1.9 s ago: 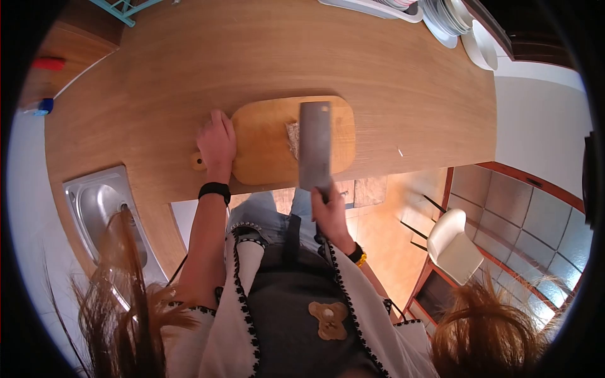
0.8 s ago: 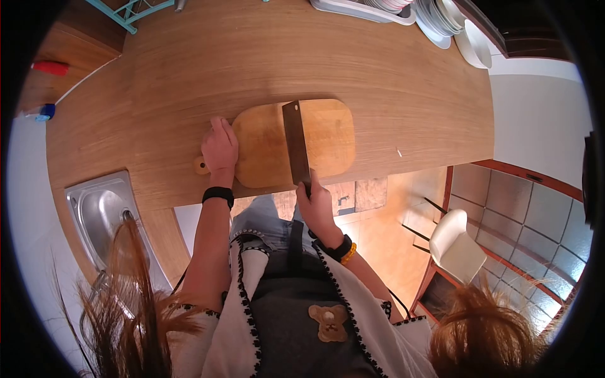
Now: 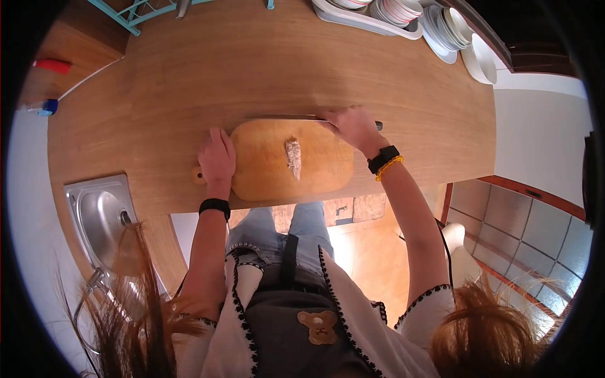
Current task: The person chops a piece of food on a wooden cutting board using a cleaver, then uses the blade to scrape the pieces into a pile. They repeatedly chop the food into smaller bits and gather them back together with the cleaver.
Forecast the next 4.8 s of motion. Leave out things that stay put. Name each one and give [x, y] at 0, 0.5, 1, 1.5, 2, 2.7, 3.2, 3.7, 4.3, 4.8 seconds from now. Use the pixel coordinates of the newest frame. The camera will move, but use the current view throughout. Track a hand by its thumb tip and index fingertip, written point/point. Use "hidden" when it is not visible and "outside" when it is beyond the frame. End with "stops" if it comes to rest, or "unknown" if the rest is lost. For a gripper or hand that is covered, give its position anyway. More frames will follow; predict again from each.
steel cleaver: [296, 117] [302, 130] [329, 125] [357, 155] [299, 150] [270, 163] [288, 158] [320, 149] [312, 149] [304, 153]
right hand: [322, 121]/[325, 117] [340, 132]/[332, 122] [349, 143]/[346, 134] [354, 191]/[355, 186] [306, 194]/[310, 182] [284, 203]/[284, 190] [303, 197]/[303, 183] [322, 189]/[323, 183] [317, 187]/[318, 175] [307, 193]/[309, 180]

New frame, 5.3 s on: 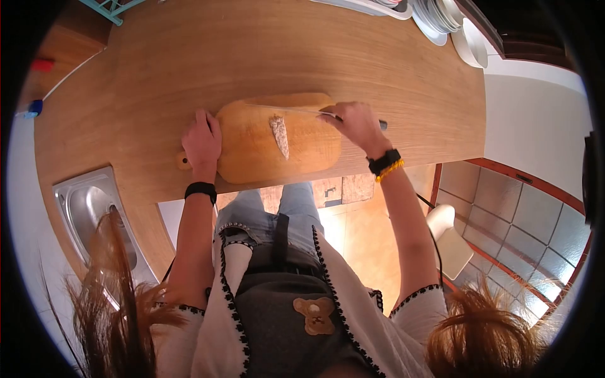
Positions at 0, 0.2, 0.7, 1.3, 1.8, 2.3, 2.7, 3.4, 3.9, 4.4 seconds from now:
steel cleaver: [288, 109] [283, 100] [291, 122] [267, 159] [277, 135] [329, 131] [296, 134] [287, 133] [298, 141] [286, 144]
right hand: [322, 116]/[326, 112] [316, 107]/[324, 105] [320, 120]/[324, 117] [285, 189]/[284, 171] [294, 175]/[294, 157] [324, 166]/[328, 156] [297, 173]/[302, 162] [292, 177]/[295, 160] [303, 186]/[306, 169] [297, 188]/[300, 172]

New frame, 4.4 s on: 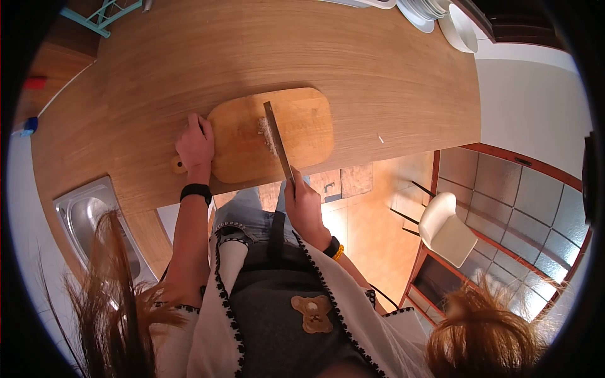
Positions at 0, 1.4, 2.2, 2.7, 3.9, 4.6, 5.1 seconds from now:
steel cleaver: [277, 140] [266, 139] [285, 134] [274, 137] [303, 132] [283, 132] [300, 109]
right hand: [290, 183]/[292, 167] [284, 179]/[284, 163] [289, 194]/[290, 168] [278, 193]/[277, 167] [299, 173]/[300, 161] [283, 179]/[287, 163] [329, 138]/[327, 126]

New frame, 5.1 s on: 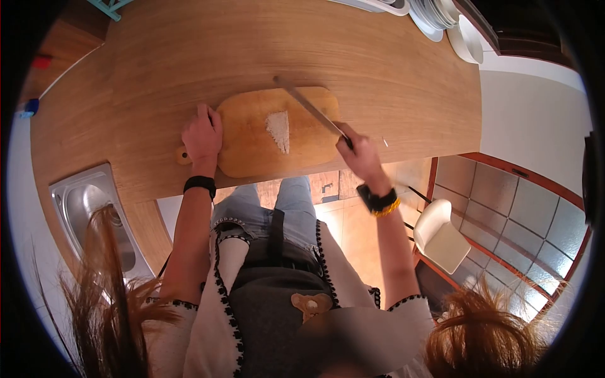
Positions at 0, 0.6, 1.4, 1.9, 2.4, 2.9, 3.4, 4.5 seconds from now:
steel cleaver: [310, 108] [278, 100] [273, 126] [263, 135] [273, 131] [273, 132] [310, 131] [284, 126]
right hand: [337, 139]/[335, 127] [309, 103]/[316, 102] [293, 168]/[292, 159] [275, 176]/[276, 159] [286, 173]/[287, 155] [288, 173]/[289, 158] [308, 173]/[308, 167] [288, 172]/[293, 155]

